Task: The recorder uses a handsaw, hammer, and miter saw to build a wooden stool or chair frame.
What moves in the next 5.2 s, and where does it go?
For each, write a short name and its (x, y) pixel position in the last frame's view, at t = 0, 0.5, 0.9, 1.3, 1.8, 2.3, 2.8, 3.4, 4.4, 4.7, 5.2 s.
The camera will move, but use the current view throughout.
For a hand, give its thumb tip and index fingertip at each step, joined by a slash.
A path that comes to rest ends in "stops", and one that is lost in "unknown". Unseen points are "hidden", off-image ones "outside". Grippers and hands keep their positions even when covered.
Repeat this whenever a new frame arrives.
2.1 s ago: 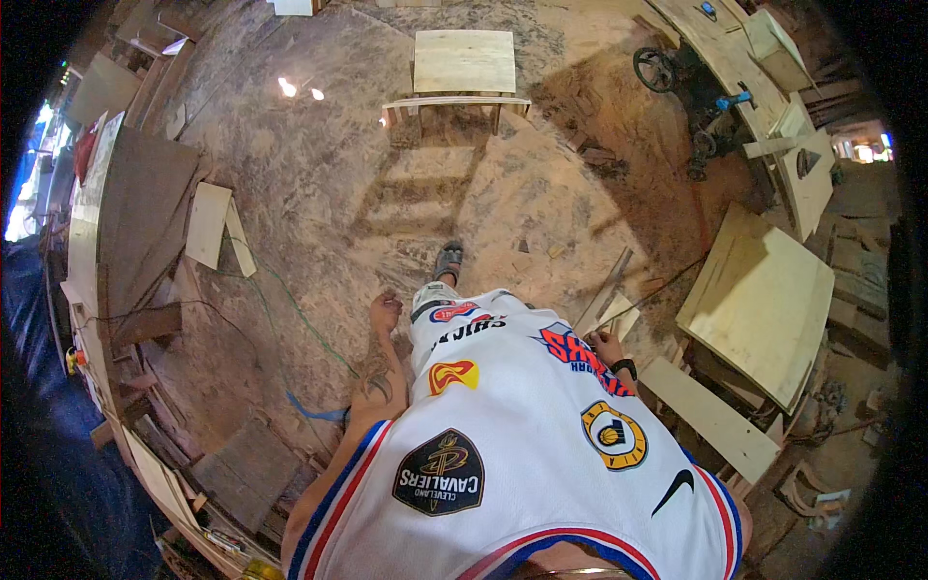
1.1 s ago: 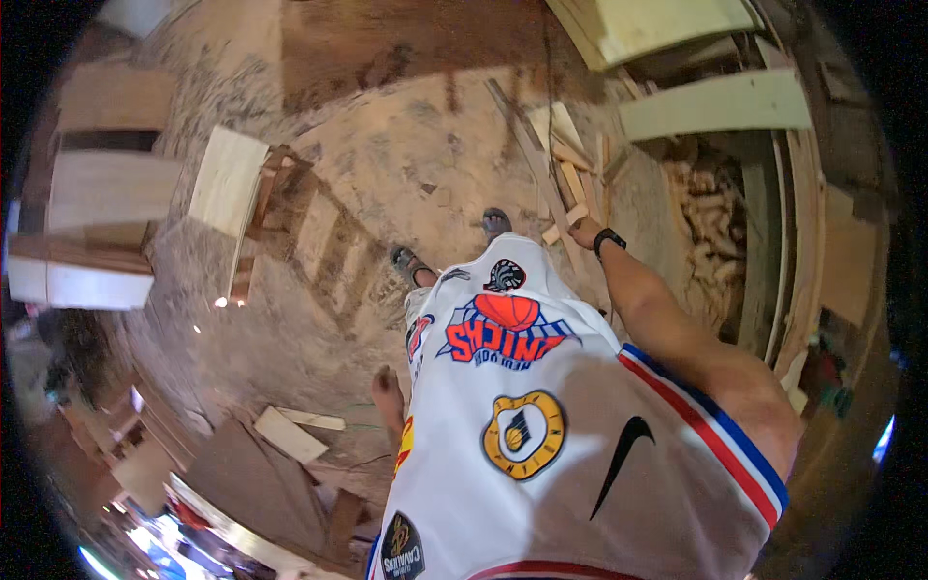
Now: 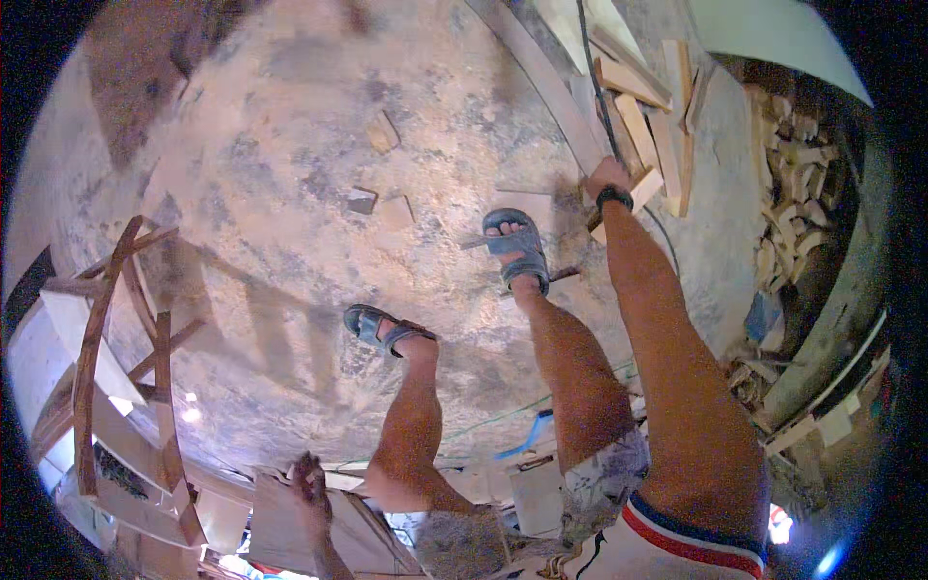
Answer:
long wooden plank: (563, 104) hidden hidden outside outside outside outside outside outside outside hidden
left hand: (321, 475)/(313, 462) (373, 561)/(359, 548) unknown
right hand: (586, 181)/(609, 166) (684, 357)/(722, 301) outside outside unknown

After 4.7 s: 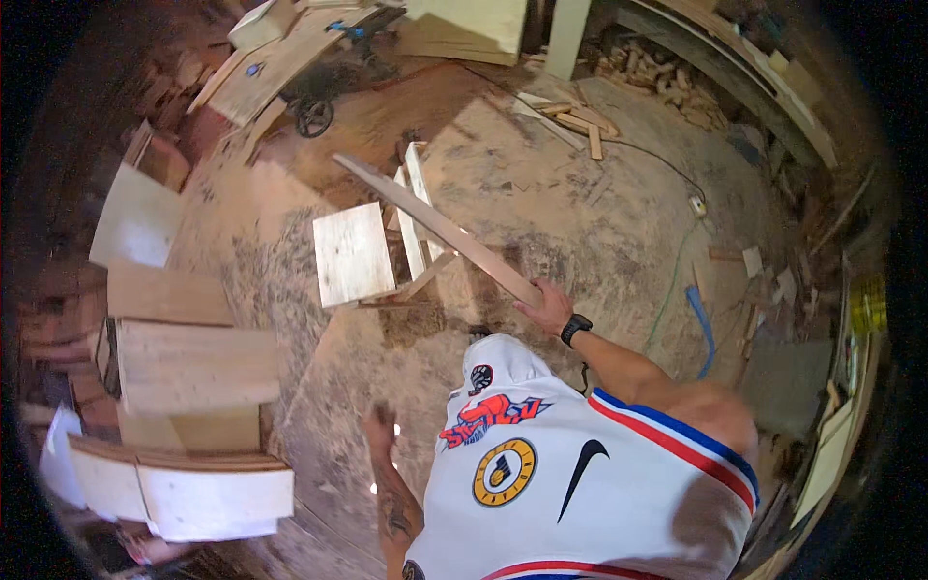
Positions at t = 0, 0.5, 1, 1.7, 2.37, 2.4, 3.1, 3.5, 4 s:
long wooden plank: (486, 261) (513, 257) (484, 245) (472, 258) (474, 259) (475, 258) (470, 244) (468, 246) (472, 252)
left hand: (394, 416)/(386, 410) (373, 439)/(373, 437) (328, 390)/(326, 386) (326, 423)/(326, 420) (334, 437)/(334, 435) (332, 435)/(332, 433) (326, 434)/(325, 433) (330, 446)/(329, 443) (331, 447)/(330, 442)
right hand: (517, 304)/(534, 283) (515, 293)/(539, 280) (476, 258)/(497, 246) (460, 256)/(471, 247) (460, 263)/(479, 250) (459, 263)/(478, 249) (457, 248)/(479, 232) stops

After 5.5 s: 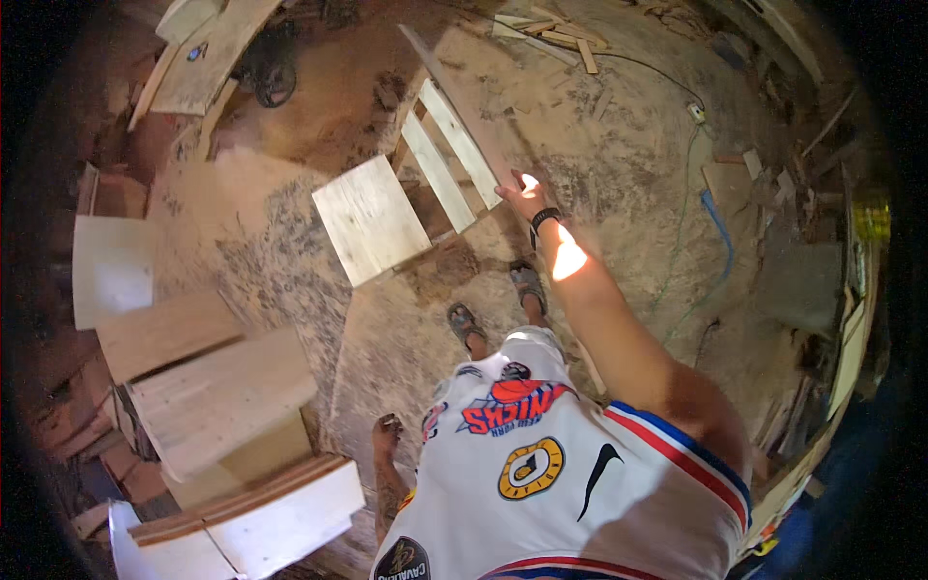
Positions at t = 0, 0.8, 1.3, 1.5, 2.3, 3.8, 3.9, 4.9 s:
long wooden plank: (509, 183) (688, 116) (725, 64) (749, 54) (775, 12) outside stops
left hand: (396, 416)/(392, 411) (655, 153)/(646, 138) (731, 69)/(728, 72) (750, 52)/(748, 55) outside (764, 1)/outside stops
right hand: (499, 187)/(518, 170) (708, 187)/(726, 167) (748, 117)/(761, 104) (773, 101)/(784, 92) (796, 37)/(803, 37) unknown

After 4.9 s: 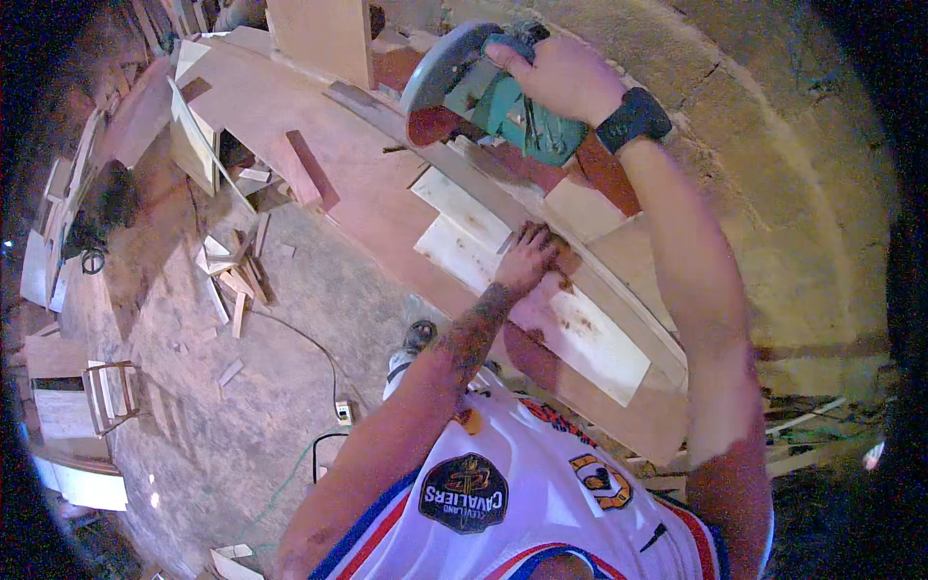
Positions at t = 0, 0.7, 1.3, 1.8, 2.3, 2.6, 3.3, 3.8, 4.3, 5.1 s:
long wooden plank: (522, 217) (506, 214) (523, 215) (519, 212) (577, 274) (575, 259) (567, 295) (292, 321) (190, 333) (131, 379)
teal miter saw: (493, 99) (479, 111) (514, 77) (534, 52) (535, 56) (535, 56) (535, 56) (535, 56) (535, 56) hidden
left hand: (552, 262)/(560, 245) (549, 265)/(555, 248) (547, 261)/(552, 240) (551, 258)/(557, 241) (552, 265)/(555, 250) (479, 338)/(481, 325) (309, 469)/(308, 466) (271, 349)/(272, 338) (196, 331)/(198, 315) (140, 411)/(139, 406)
right hand: (492, 53)/(547, 78) (444, 136)/(498, 144) (514, 9)/(553, 35) outside (621, 311)/(633, 299) (621, 334)/(644, 319) (593, 369)/(608, 363) (376, 400)/(398, 367) (261, 353)/(264, 329) (150, 370)/(146, 346)

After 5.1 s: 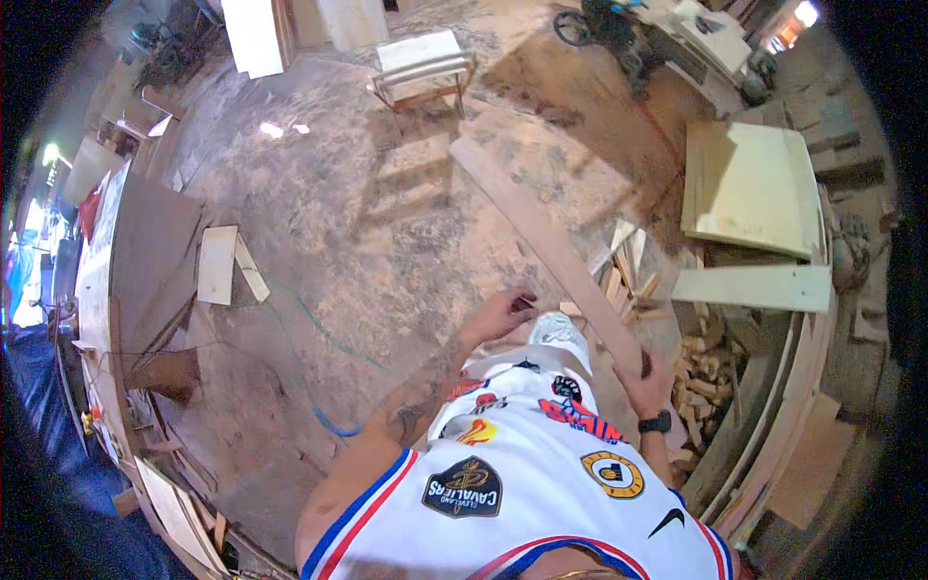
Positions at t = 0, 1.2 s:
long wooden plank: (558, 258) (461, 84)
left hand: (534, 312)/(534, 299) (351, 93)/(346, 86)
right hand: (617, 369)/(639, 349) (530, 107)/(533, 88)

